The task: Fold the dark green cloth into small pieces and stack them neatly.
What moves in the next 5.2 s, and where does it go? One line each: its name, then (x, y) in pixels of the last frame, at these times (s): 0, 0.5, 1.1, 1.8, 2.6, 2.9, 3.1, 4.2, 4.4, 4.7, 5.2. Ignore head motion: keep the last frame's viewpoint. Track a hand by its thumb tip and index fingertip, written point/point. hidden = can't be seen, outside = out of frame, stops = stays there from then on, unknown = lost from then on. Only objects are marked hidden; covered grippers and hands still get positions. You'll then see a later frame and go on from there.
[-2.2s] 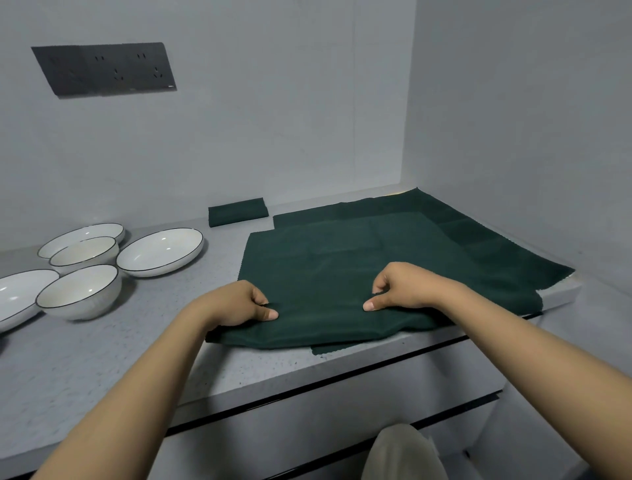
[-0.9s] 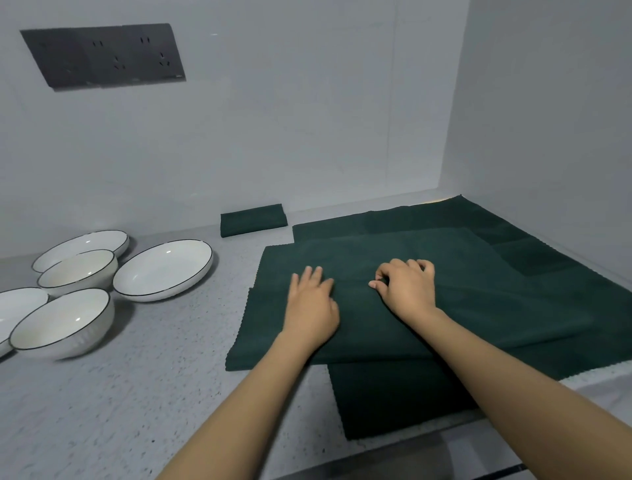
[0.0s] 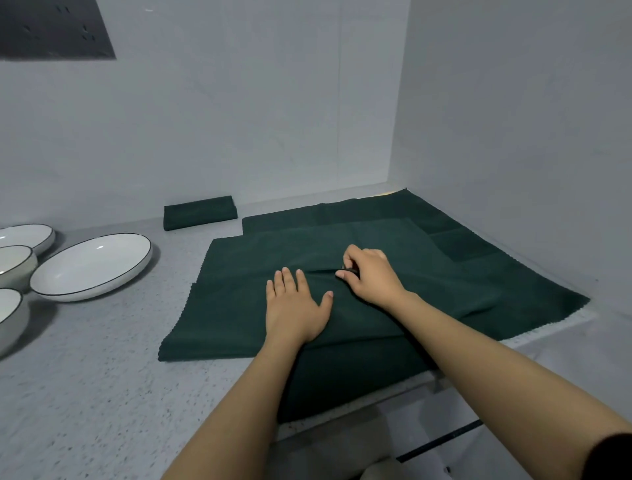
left hand: (328, 289)/(296, 266) (327, 288)/(296, 265) (327, 290)/(296, 266) (327, 289)/(297, 265) (328, 288)/(298, 264) (329, 288)/(299, 264) (324, 288)/(299, 264) (321, 288)/(303, 264) (290, 292)/(287, 268) (247, 299)/(242, 274) (262, 258)/(264, 252)
right hand: (337, 269)/(350, 267) (352, 260)/(363, 253) (384, 259)/(406, 254) (397, 238)/(424, 239) (431, 262)/(432, 245) (402, 261)/(394, 250) (345, 281)/(339, 266) (337, 281)/(335, 263) (335, 281)/(333, 263) (334, 283)/(333, 266) (326, 244)/(329, 237)

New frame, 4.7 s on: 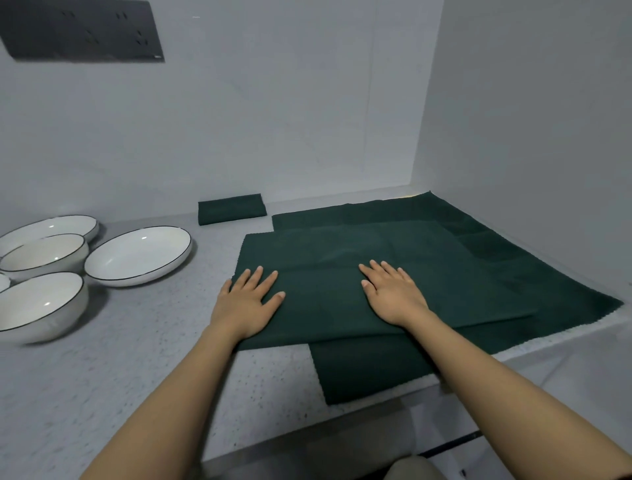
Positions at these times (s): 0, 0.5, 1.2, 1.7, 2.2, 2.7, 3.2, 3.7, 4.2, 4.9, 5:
dark green cloth: (360, 278) (358, 280) (347, 282) (345, 272) (372, 283) (373, 295) (371, 298) (372, 298) (364, 297) stops
left hand: (282, 291)/(275, 268) (294, 253)/(294, 247) (298, 227)/(297, 228) (295, 232)/(285, 232) (293, 290)/(289, 294) (286, 330)/(289, 323) (284, 335)/(288, 328) (284, 339)/(289, 329) (319, 298)/(321, 295) (370, 286)/(356, 262) (371, 286)/(356, 262)
right hand: (364, 278)/(361, 262) (356, 241)/(356, 235) (353, 223)/(353, 222) (368, 220)/(368, 220) (394, 285)/(396, 281) (408, 325)/(402, 314) stops

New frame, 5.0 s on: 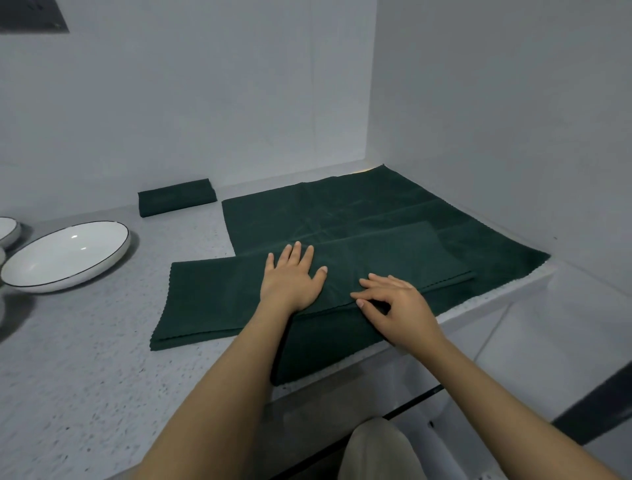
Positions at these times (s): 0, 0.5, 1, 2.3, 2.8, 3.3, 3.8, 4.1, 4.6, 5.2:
dark green cloth: (316, 277) (313, 279) (309, 279) (323, 278) (323, 276) (325, 274) (328, 273) (327, 271) (351, 268) (371, 267)
left hand: (323, 265)/(309, 242) (323, 268)/(308, 245) (320, 263)/(308, 240) (261, 275)/(254, 252) (244, 275)/(237, 253) (207, 272)/(196, 267) (196, 276)/(167, 280) (198, 248)/(183, 261) (268, 214)/(263, 227) (338, 240)/(335, 252)
right hand: (359, 299)/(351, 292) (353, 270)/(351, 285) (342, 243)/(346, 226) (322, 258)/(322, 241) (275, 268)/(268, 252) (264, 272)/(263, 252) (255, 285)/(262, 255) (267, 319)/(264, 256) (315, 263)/(316, 247) (349, 258)/(350, 256)

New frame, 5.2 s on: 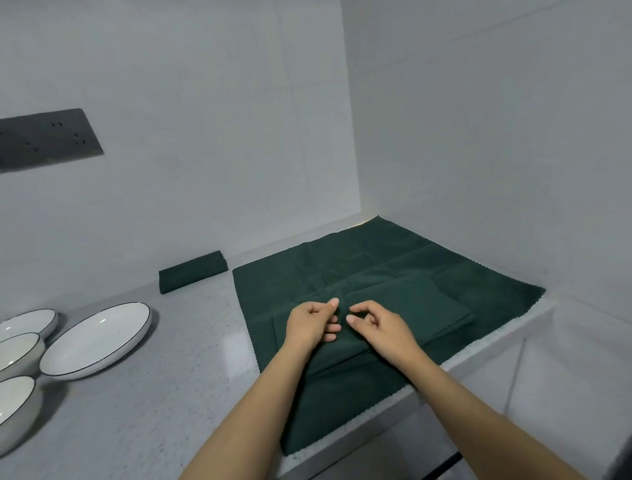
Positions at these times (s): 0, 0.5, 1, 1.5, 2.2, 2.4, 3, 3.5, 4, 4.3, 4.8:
dark green cloth: (370, 322) (368, 321) (354, 326) (327, 337) (330, 332) (333, 333) (336, 325) (336, 326) (331, 317) (340, 358) (341, 355)
left hand: (337, 299)/(335, 311) (334, 323)/(325, 302) (320, 317)/(317, 313) (297, 341)/(290, 361) (328, 355)/(313, 324) (307, 332)/(305, 315) (302, 310)/(292, 309) (291, 315)/(292, 316) (283, 302)/(289, 306) (295, 321)/(299, 322) (303, 322)/(306, 309)
right hand: (348, 315)/(350, 313) (353, 333)/(342, 333) (355, 334)/(342, 336) (351, 317)/(336, 321) (340, 345)/(351, 313) (360, 319)/(360, 297) (357, 301)/(365, 293) (367, 299)/(367, 299) (368, 273)/(362, 286) (365, 293)/(362, 309) (356, 319)/(351, 307)

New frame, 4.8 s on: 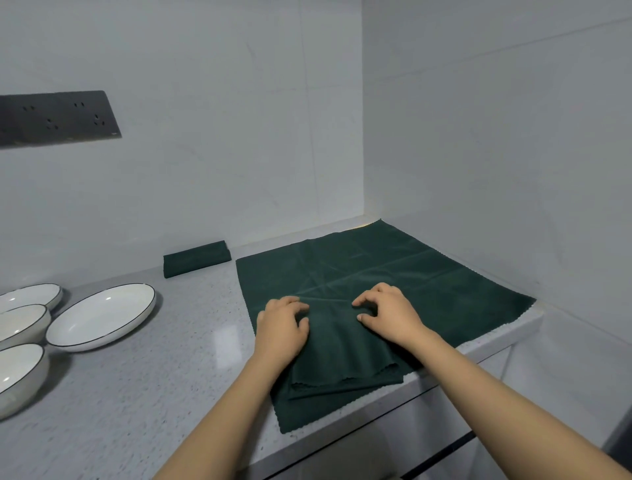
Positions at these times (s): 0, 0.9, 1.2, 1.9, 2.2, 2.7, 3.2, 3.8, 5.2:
dark green cloth: (339, 346) (333, 356) (336, 359) (337, 362) (338, 362) (339, 342) (329, 327) (325, 322) (209, 244)
left hand: (305, 312)/(308, 301) (331, 339)/(311, 312) (332, 364)/(338, 347) (337, 384)/(343, 363) (338, 389)/(345, 364) (317, 354)/(307, 355) (301, 308)/(298, 316) (302, 306)/(292, 312) (192, 257)/(182, 247)
right hand: (356, 314)/(351, 302) (345, 334)/(354, 308) (358, 377)/(345, 359) (353, 386)/(350, 369) (355, 369)/(352, 365) (360, 343)/(369, 336) (353, 301)/(367, 300) (361, 298)/(370, 298) (245, 240)/(246, 239)

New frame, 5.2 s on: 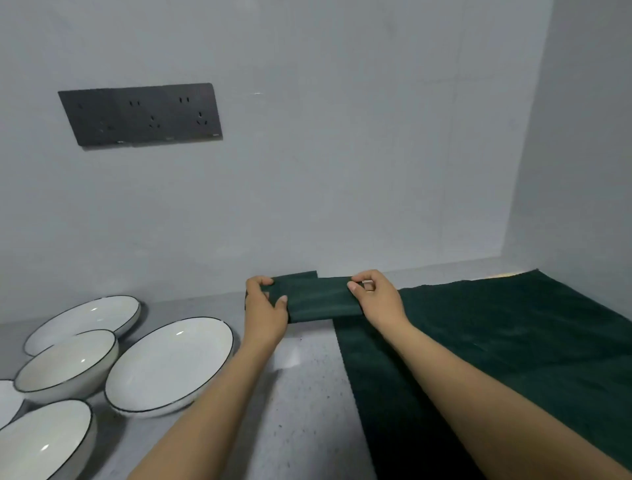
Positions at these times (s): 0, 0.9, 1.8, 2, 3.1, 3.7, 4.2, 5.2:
dark green cloth: (314, 298) (278, 278) (279, 279) (278, 276) (288, 329) stops
dark green cloth: (513, 361) (513, 361) (513, 361) (513, 361) (513, 361) (503, 351) (498, 355) (467, 374)
left hand: (281, 296)/(270, 283) (252, 283)/(244, 271) (259, 281)/(244, 270) (272, 280)/(257, 267) outside outside outside outside
right hand: (350, 282)/(351, 281) (305, 271)/(308, 260) (310, 271)/(312, 260) (315, 280)/(317, 268) outside outside outside outside

